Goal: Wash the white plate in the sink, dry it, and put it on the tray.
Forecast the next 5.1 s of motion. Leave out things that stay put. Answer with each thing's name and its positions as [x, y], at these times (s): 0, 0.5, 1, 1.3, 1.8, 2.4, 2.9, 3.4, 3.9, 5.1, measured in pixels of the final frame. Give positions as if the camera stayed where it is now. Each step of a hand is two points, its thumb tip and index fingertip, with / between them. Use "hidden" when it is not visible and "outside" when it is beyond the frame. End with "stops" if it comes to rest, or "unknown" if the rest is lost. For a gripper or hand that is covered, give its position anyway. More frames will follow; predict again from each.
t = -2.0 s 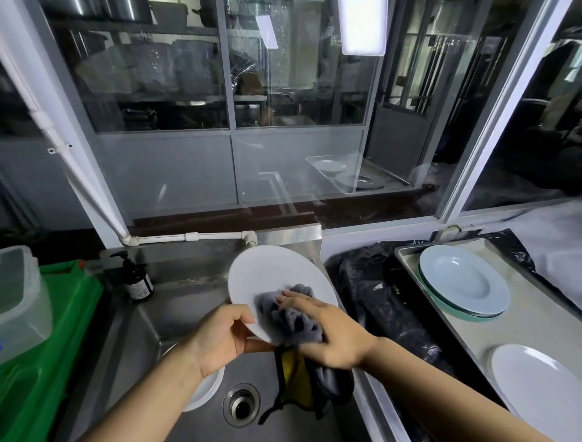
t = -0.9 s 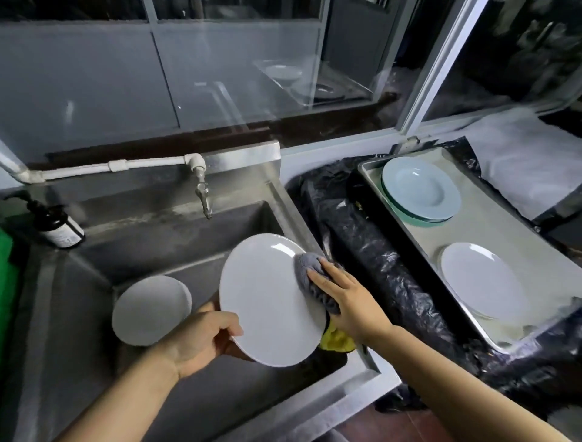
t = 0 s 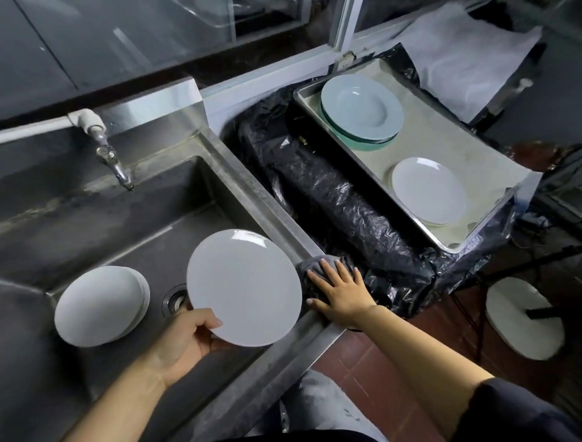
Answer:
white plate: [244, 288] [310, 227] [431, 184] [445, 184] [426, 194] [418, 197] [423, 194] stops
gray and yellow cloth: [322, 276] [335, 281] [335, 281] [335, 281] [335, 281] [335, 281] [335, 281] [335, 281] [335, 281] hidden
left hand: [220, 325]/[232, 292] [293, 258]/[299, 228] [422, 168]/[416, 164] [427, 181]/[428, 164] [416, 188]/[418, 166] [407, 196]/[386, 177] [412, 192]/[395, 159] [369, 183]/[353, 152] [189, 308]/[169, 282] [91, 331]/[69, 344]
right hand: [309, 297]/[308, 266] [353, 262]/[356, 217] [490, 214]/[472, 188] [504, 200]/[482, 185] [458, 218]/[460, 185] [452, 219]/[455, 185] [452, 217]/[451, 185] [396, 195]/[389, 162] [249, 245]/[231, 215] [133, 277]/[137, 275]

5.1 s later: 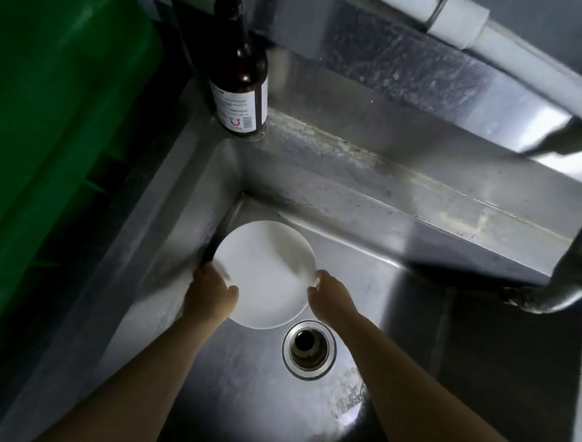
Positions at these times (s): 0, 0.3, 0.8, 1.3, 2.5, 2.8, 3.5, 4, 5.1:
white plate: [265, 274] [267, 284] [323, 341] outside hidden hidden hidden hidden hidden
left hand: [233, 286]/[210, 268] [223, 295]/[208, 281] [258, 362]/[256, 357] outside outside unknown
right hand: [314, 287]/[316, 280] [315, 301]/[319, 286] [372, 349]/[383, 319] outside/[477, 413] outside unknown

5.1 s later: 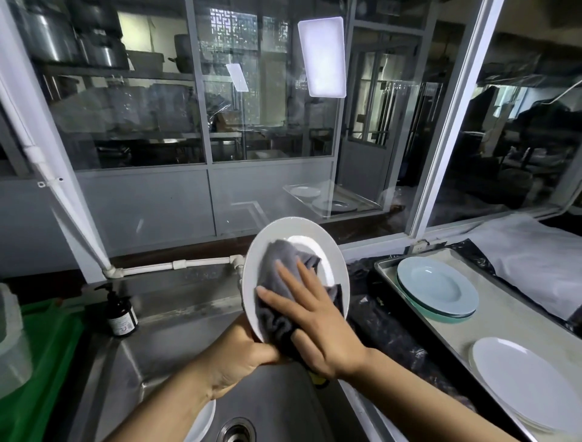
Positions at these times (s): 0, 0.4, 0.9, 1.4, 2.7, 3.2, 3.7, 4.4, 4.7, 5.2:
white plate: [295, 283] [288, 288] [287, 274] [289, 272] [265, 286] [259, 291] [270, 312] [280, 322] [284, 315] [274, 307]
gray and yellow cloth: [296, 296] [310, 277] [303, 318] [303, 323] [328, 301] [326, 280] [288, 284] [331, 326] [324, 311] [284, 317]
left hand: [295, 361]/[300, 306] [287, 359]/[293, 327] [293, 322]/[293, 299] [277, 284]/[315, 287] [238, 319]/[240, 287] [258, 298]/[237, 301] [267, 302]/[265, 296] [270, 326]/[266, 311] [264, 280]/[276, 288] [239, 279]/[274, 294]
right hand: [287, 320]/[266, 279] [298, 276]/[278, 236] [296, 342]/[285, 290] [297, 325]/[285, 285] [322, 279]/[345, 236] [304, 276]/[322, 229] [265, 310]/[239, 254] [310, 292]/[326, 245] [298, 283]/[297, 243] [252, 358]/[242, 316]

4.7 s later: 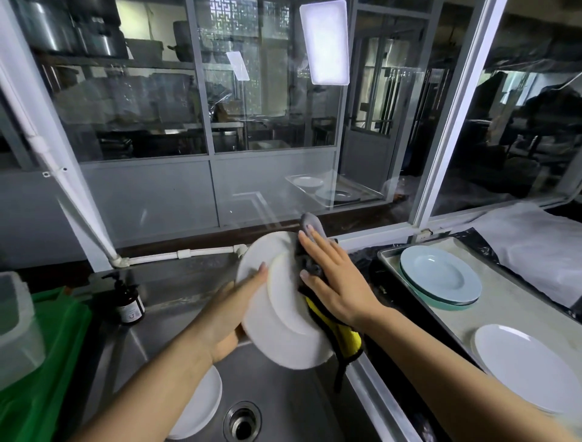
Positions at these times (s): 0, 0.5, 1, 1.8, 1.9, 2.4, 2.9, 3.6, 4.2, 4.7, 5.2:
white plate: [289, 300] [280, 293] [281, 297] [268, 308] [266, 324] [276, 313] [273, 337] [298, 336] [320, 397] [324, 423] [370, 395]
gray and yellow cloth: [328, 296] [290, 301] [319, 307] [320, 313] [324, 324] [310, 328] [317, 380] [290, 359] [361, 390] outside outside
left hand: [270, 266]/[281, 274] [244, 265]/[279, 281] [242, 279]/[267, 280] [253, 319]/[259, 311] [244, 333]/[251, 322] [235, 312]/[251, 332] [265, 351]/[277, 349] [269, 387]/[283, 376] [296, 441]/[316, 405] outside/[316, 430] [360, 427]/[356, 395]
right hand: [303, 269]/[302, 230] [258, 342]/[248, 302] [309, 310]/[307, 269] [307, 298]/[322, 247] [304, 304]/[322, 247] [298, 323]/[291, 269] [299, 374]/[294, 330] [281, 362]/[256, 319] [363, 389]/[349, 353] outside/[384, 427] [411, 437]/[416, 386]

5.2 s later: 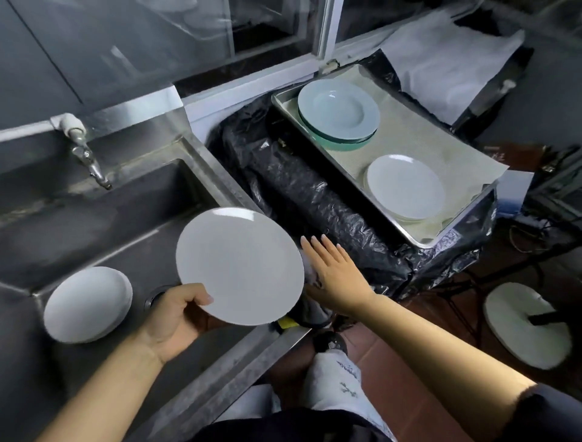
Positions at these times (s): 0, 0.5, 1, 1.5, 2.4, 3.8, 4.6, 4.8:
white plate: [239, 266] [393, 189] [434, 172] [417, 177] [415, 181] hidden hidden hidden
left hand: [216, 309]/[233, 267] [369, 215]/[384, 193] [395, 189]/[402, 173] [390, 184]/[387, 177] [386, 193]/[365, 177] [109, 285]/[86, 277] [63, 313]/[45, 322] [70, 319]/[43, 330]
right hand: [299, 280]/[305, 235] [418, 217]/[415, 182] [466, 191]/[454, 169] [437, 207]/[435, 177] [437, 210]/[434, 174] [153, 256]/[145, 224] [110, 271]/[113, 254] [109, 282]/[115, 266]

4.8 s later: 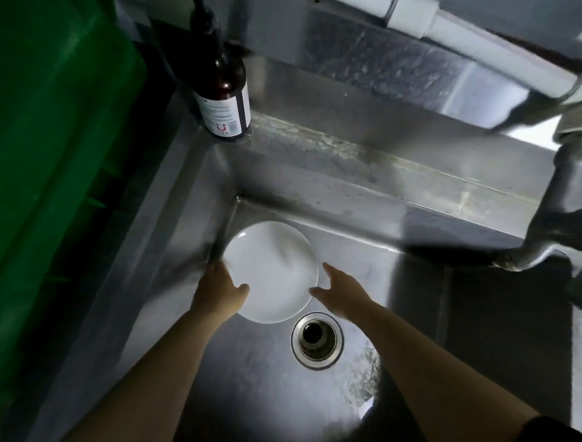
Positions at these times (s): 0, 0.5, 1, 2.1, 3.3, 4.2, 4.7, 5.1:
white plate: [269, 272] [270, 274] [310, 305] outside outside hidden hidden hidden
left hand: [248, 284]/[221, 258] [240, 280]/[224, 267] [262, 312]/[257, 301] outside outside unknown
right hand: [310, 287]/[324, 261] [300, 289]/[304, 270] [376, 313]/[368, 277] outside outside unknown

